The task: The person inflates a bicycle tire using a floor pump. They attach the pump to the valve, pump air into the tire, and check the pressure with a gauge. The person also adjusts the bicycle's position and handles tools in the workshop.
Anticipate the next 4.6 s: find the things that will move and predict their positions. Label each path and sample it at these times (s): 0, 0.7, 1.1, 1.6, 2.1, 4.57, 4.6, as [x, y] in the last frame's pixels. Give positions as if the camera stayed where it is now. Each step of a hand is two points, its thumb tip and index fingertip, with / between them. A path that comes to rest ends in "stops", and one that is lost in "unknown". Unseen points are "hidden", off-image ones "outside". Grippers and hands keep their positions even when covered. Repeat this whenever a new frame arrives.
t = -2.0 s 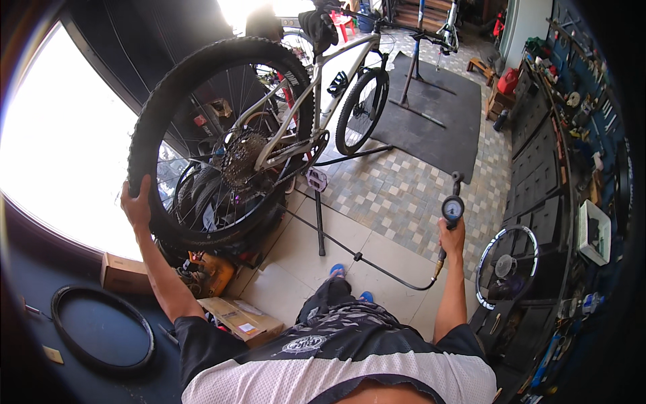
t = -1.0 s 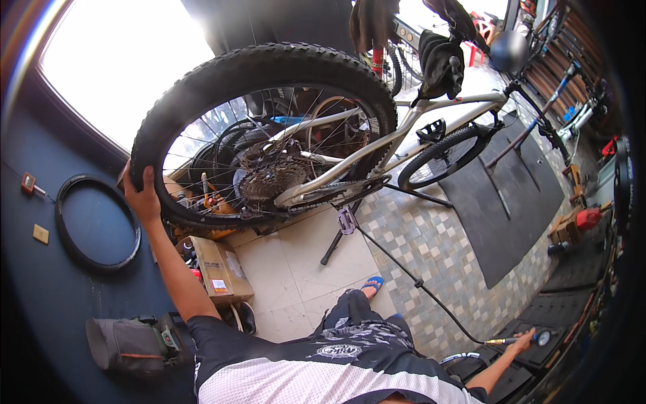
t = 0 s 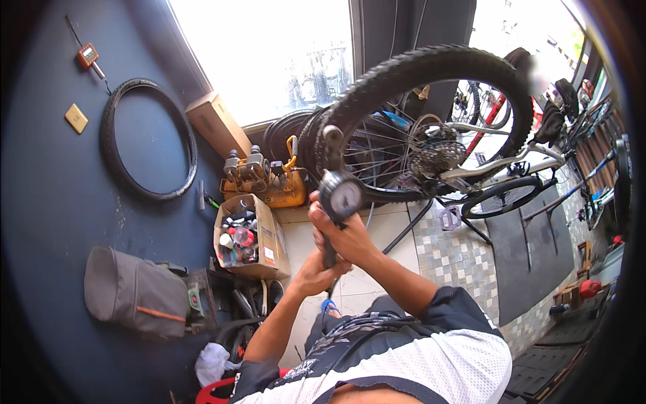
blue tire inflator with pressure gauge and black hose: [338, 200] [298, 48] [348, 30] [359, 32] [355, 34] hidden hidden
left hand: [347, 264]/[342, 246] [286, 75]/[278, 78] [337, 45]/[332, 44] [347, 48]/[341, 48] [349, 44]/[346, 44] [373, 108]/[374, 97] [363, 100]/[363, 91]
right hand: [312, 217]/[312, 203] [354, 85]/[361, 67] [404, 0]/outside [400, 19]/[425, 17] [351, 40]/[352, 35] unknown

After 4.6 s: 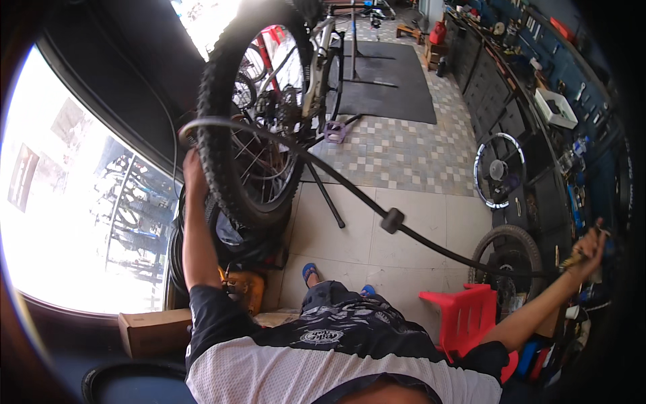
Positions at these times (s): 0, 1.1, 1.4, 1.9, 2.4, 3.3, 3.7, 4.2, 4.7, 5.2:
blue tire inflator with pressure gauge and black hose: [596, 242] [454, 78] [448, 84] [413, 58] [381, 55] [381, 51] [394, 45] [392, 69] [411, 131] [386, 225]
silver mountain bike: [308, 96] [308, 96] [308, 96] [308, 96] [295, 98] [296, 88] [298, 83] stops
left hand: [195, 160]/[186, 155] [378, 196]/[372, 186] [395, 150]/[389, 148] [343, 88]/[339, 91] [325, 96]/[311, 97] [330, 92]/[320, 90] [349, 95]/[331, 89] [377, 164]/[370, 173] [412, 218]/[410, 226] [401, 258]/[397, 263]
right hand: [604, 236]/[601, 219] [464, 121]/[460, 107] [454, 127]/[450, 115] [421, 103]/[418, 96] [401, 98]/[398, 93] [402, 84]/[396, 82] [412, 82]/[408, 78] [406, 97]/[397, 93] [417, 149]/[403, 149] [383, 217]/[372, 213]

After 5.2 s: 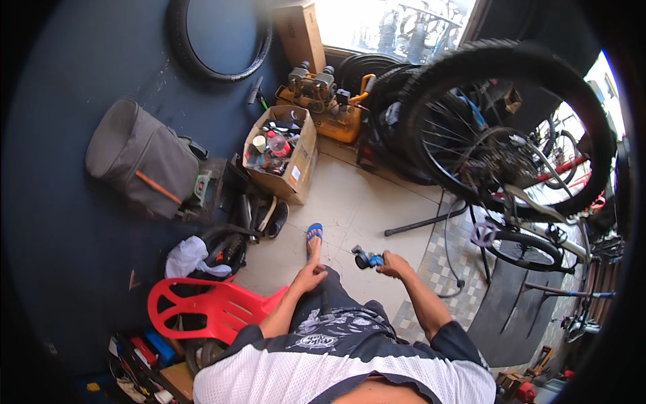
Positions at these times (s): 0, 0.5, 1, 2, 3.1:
blue tire inflator with pressure gauge and black hose: [367, 261] [279, 114] [289, 115] [322, 143] [322, 143]
left hand: [328, 273]/[324, 268] [243, 271]/[242, 271] [252, 259]/[251, 260] [452, 254]/[449, 239] [481, 230]/[472, 229]
right hand: [377, 270]/[385, 259] [304, 146]/[310, 149] [299, 166]/[306, 151] [460, 343]/[465, 342] [579, 310]/[581, 316]

